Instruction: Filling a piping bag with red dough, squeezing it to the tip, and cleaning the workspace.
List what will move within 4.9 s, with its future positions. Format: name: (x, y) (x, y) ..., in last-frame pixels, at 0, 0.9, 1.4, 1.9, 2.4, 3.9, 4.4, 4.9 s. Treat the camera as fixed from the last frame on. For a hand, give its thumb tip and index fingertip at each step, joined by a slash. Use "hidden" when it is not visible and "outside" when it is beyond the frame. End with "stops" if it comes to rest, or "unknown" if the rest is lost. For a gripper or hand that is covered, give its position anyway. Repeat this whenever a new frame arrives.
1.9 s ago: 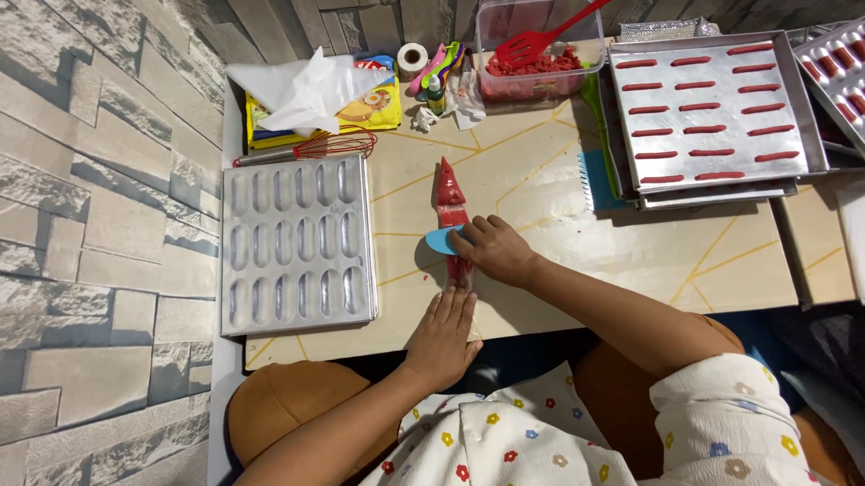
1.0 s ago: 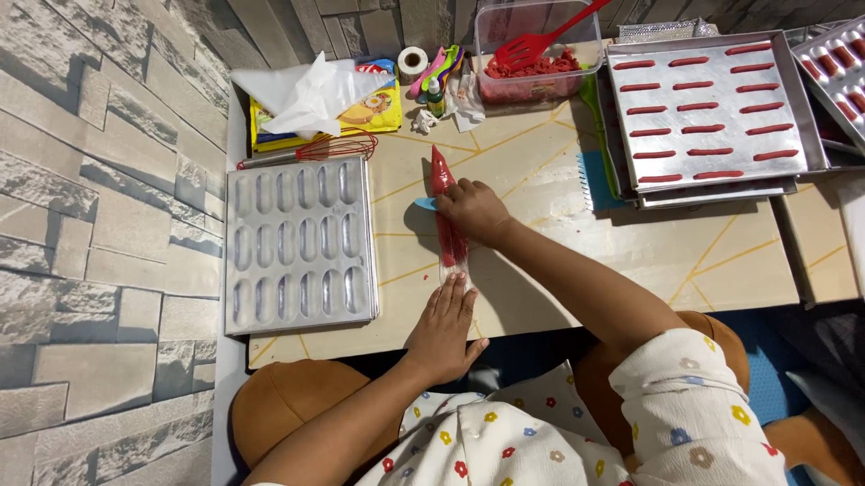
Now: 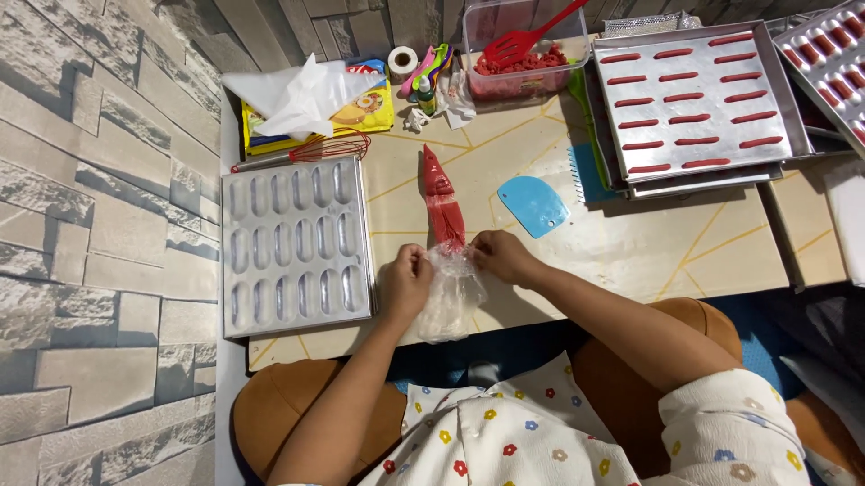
clear piping bag with red dough: (447, 240) (467, 248) (460, 241) (455, 248) (465, 251) (467, 252) (469, 243) (468, 244)
left hand: (425, 260)/(424, 257) (456, 236)/(451, 232) (445, 247)/(439, 247) (460, 248)/(438, 233) (456, 236)/(456, 224) (454, 222)/(444, 219) (450, 199)/(439, 198) (460, 312)/(462, 274)
right hand: (472, 256)/(471, 256) (474, 263)/(484, 242) (497, 231)/(499, 221) (465, 249)/(475, 236) (468, 240)/(467, 229) (480, 224)/(483, 214) (485, 247)/(494, 198) (527, 214)/(541, 185)

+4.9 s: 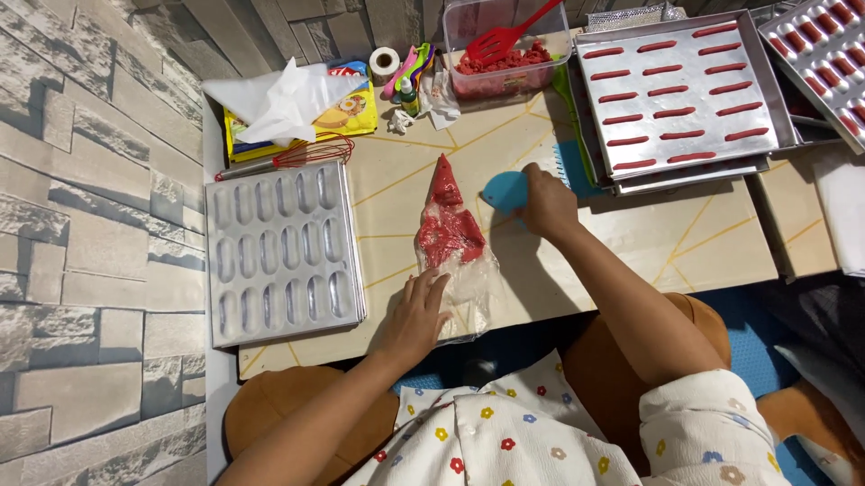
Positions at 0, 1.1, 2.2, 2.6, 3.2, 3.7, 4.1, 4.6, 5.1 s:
clear piping bag with red dough: (451, 246) (450, 244) (445, 235) (437, 226) (433, 224) (429, 237) (433, 230) (422, 239) (429, 230)
blue plastic dough scraper: (507, 192) (424, 282) (438, 202) (445, 248) (431, 238) (424, 223) (430, 226) (438, 231) (426, 249)
left hand: (446, 315)/(447, 276) (461, 345)/(454, 305) (472, 333)/(451, 281) (470, 296)/(461, 288) (461, 278)/(462, 282) (460, 284)/(462, 282) (458, 291)/(451, 292) (459, 289)/(463, 291) (462, 288)/(462, 294)
right hand: (512, 213)/(525, 183) (440, 281)/(435, 277) (451, 211)/(450, 203) (462, 245)/(460, 244) (450, 238)/(449, 238) (449, 223)/(441, 219) (461, 237)/(461, 234) (458, 232)/(453, 230) (444, 248)/(444, 248)

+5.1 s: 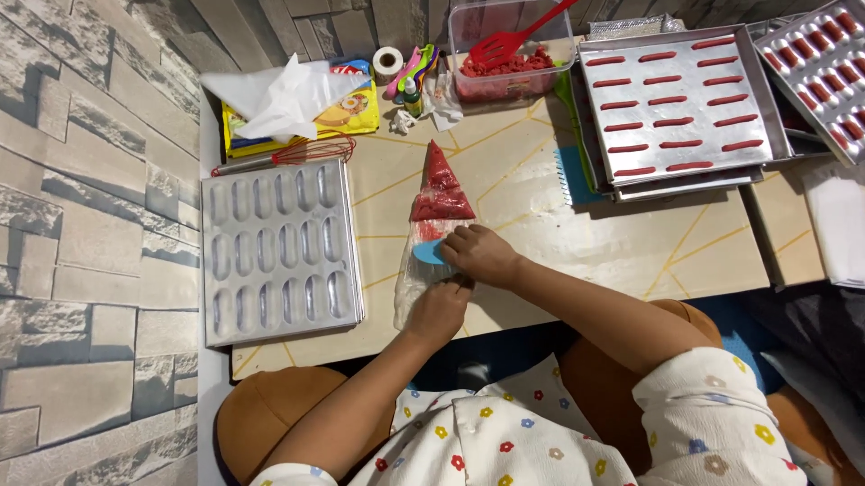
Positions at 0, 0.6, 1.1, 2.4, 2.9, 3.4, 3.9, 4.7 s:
clear piping bag with red dough: (432, 232) (435, 238) (428, 212) (424, 222) (418, 232) (430, 232) (424, 202) (425, 227)
blue plastic dough scraper: (430, 251) (416, 242) (406, 234) (440, 232) (422, 215) (434, 191) (402, 224) (432, 241)
left hand: (464, 291)/(464, 297) (428, 294)/(411, 267) (423, 302)/(425, 295) (454, 268)/(453, 270) (448, 274)/(450, 276) (434, 287)/(404, 257) (419, 285)/(417, 285) (473, 307)/(465, 275)
right hand: (447, 251)/(447, 250) (448, 231)/(450, 231) (423, 234)/(425, 237) (461, 228)/(459, 228) (447, 212)/(445, 214) (450, 204)/(449, 197) (426, 227)/(424, 226) (450, 228)/(455, 231)

